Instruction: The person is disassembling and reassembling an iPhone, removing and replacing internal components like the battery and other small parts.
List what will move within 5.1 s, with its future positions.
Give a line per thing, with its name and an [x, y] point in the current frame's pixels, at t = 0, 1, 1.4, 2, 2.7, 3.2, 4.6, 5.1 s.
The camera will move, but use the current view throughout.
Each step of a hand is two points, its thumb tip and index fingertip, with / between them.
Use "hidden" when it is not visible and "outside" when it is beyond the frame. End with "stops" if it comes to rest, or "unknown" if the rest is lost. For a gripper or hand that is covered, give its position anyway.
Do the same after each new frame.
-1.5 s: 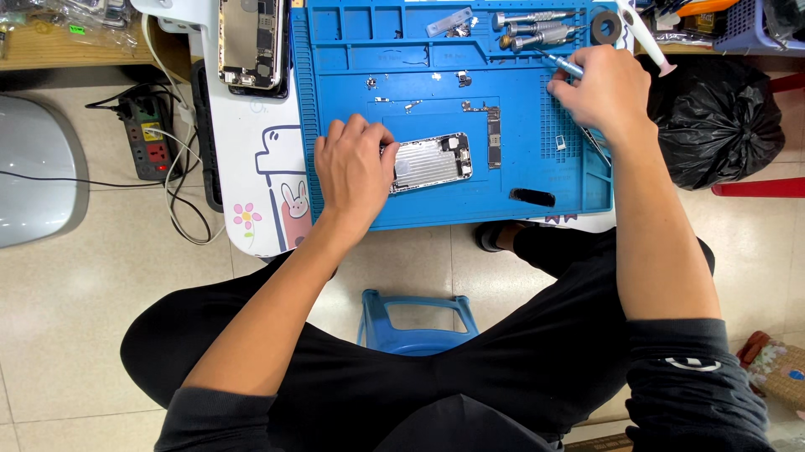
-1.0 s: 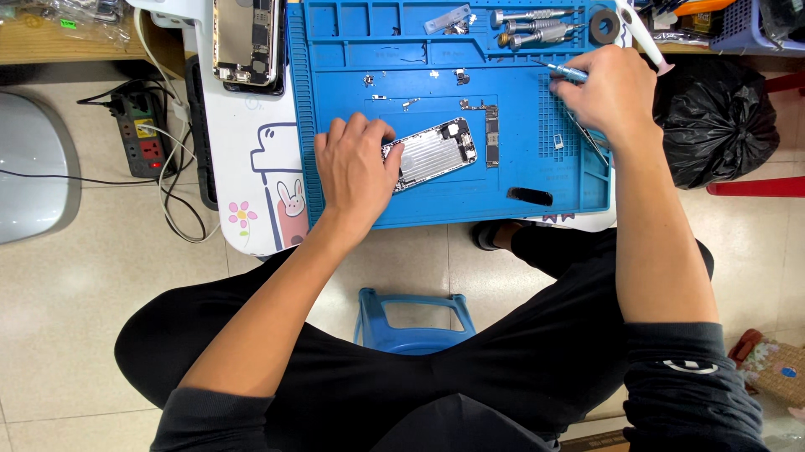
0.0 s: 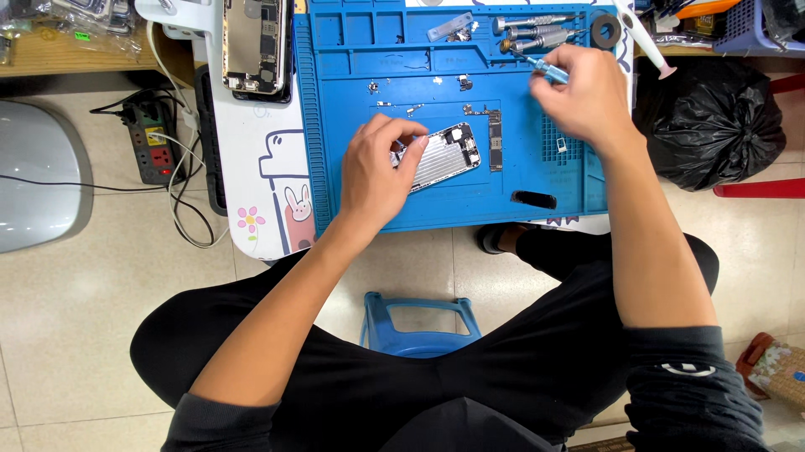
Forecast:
light blue precision screwdriver: [551, 72] [481, 125] [484, 159] [476, 155] [474, 156] [477, 155] [427, 195] [421, 197]
left hand: [423, 139]/[425, 134] [443, 134]/[449, 132] [440, 125]/[449, 126] [416, 113]/[434, 112] [423, 117]/[439, 114] [418, 118]/[441, 112] [375, 164]/[376, 179] [375, 167]/[378, 179]
right hand: [535, 76]/[536, 81] [448, 134]/[455, 120] [472, 162]/[484, 146] [461, 150]/[461, 141] [461, 150]/[461, 141] [465, 150]/[464, 141] [421, 193]/[432, 193] [413, 197]/[427, 199]

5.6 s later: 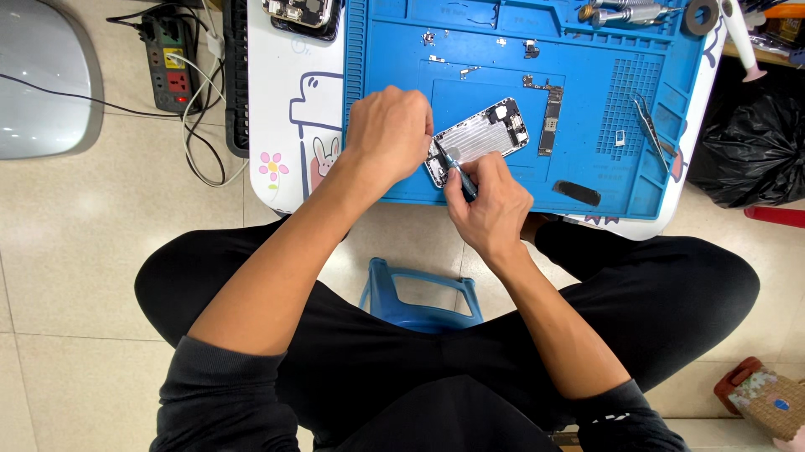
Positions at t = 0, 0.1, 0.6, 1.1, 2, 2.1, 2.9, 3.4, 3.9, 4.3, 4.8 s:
right hand: [451, 170]/[464, 174] [452, 170]/[464, 174] [451, 171]/[463, 175] [450, 170]/[463, 175] [445, 164]/[459, 164] [446, 164]/[459, 164] [447, 164]/[454, 161] [447, 161]/[452, 161] [445, 161]/[451, 154] stops

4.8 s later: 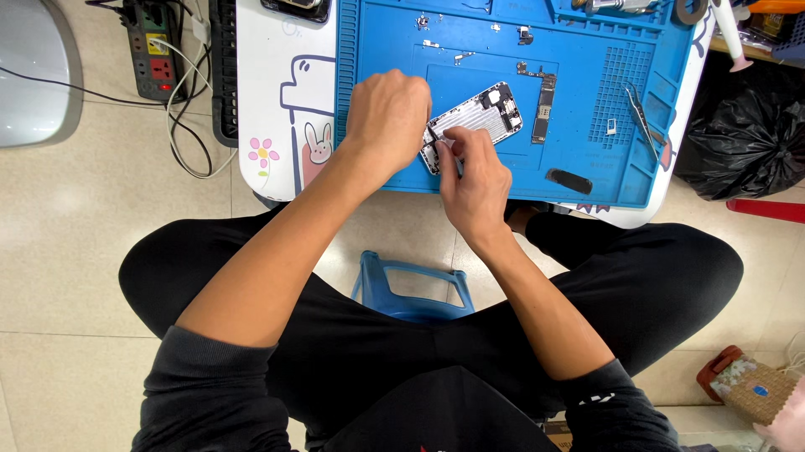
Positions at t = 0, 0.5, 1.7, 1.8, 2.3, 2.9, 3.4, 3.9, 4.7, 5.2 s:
light blue precision screwdriver: [453, 158] [456, 159] [454, 158] [448, 155] [451, 156] [452, 158] [453, 157] [451, 158] [530, 147] [505, 113]
left hand: [399, 123]/[410, 128] [399, 123]/[413, 128] [404, 123]/[416, 126] [410, 133]/[417, 124] [407, 127]/[418, 124] [407, 127]/[418, 125] [398, 123]/[413, 128] [409, 127]/[420, 124] [402, 119]/[406, 129] [412, 132]/[415, 117]
right hand: [444, 144]/[447, 137] [448, 140]/[454, 125] [446, 140]/[450, 129] [432, 146]/[446, 129] [438, 144]/[445, 132] [441, 143]/[444, 133] [445, 142]/[446, 137] [440, 142]/[443, 141] [504, 129]/[530, 99] [488, 114]/[485, 100]

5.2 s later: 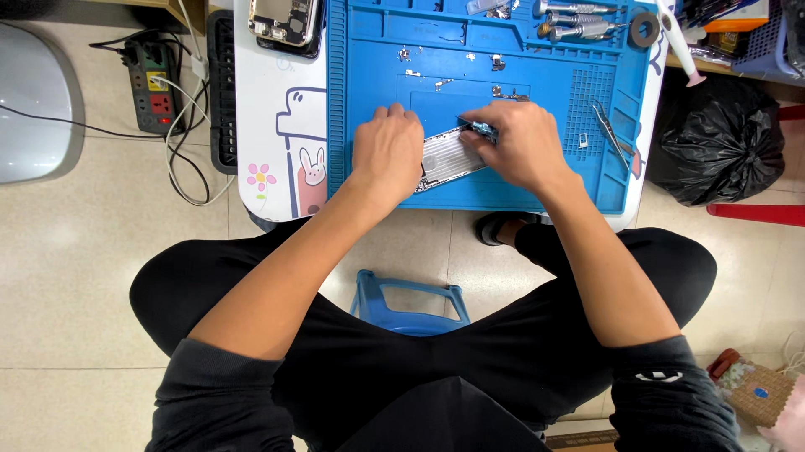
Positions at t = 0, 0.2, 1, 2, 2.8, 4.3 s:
open silver iPhone housing: [453, 154] [454, 159] [517, 115] [545, 149] [533, 115] [493, 102]
light blue precision screwdriver: [485, 131] [485, 131] [601, 95] [609, 109] [612, 88] [550, 115]
left hand: [401, 151]/[403, 138] [400, 150]/[402, 138] [480, 82]/[494, 80] [520, 76]/[537, 102] [510, 71]/[523, 43] [511, 56]/[506, 67]
right hand: [470, 132]/[466, 120] [473, 133]/[471, 127] [562, 87]/[559, 69] [582, 102]/[579, 112] [579, 81]/[582, 90] [524, 106]/[525, 101]

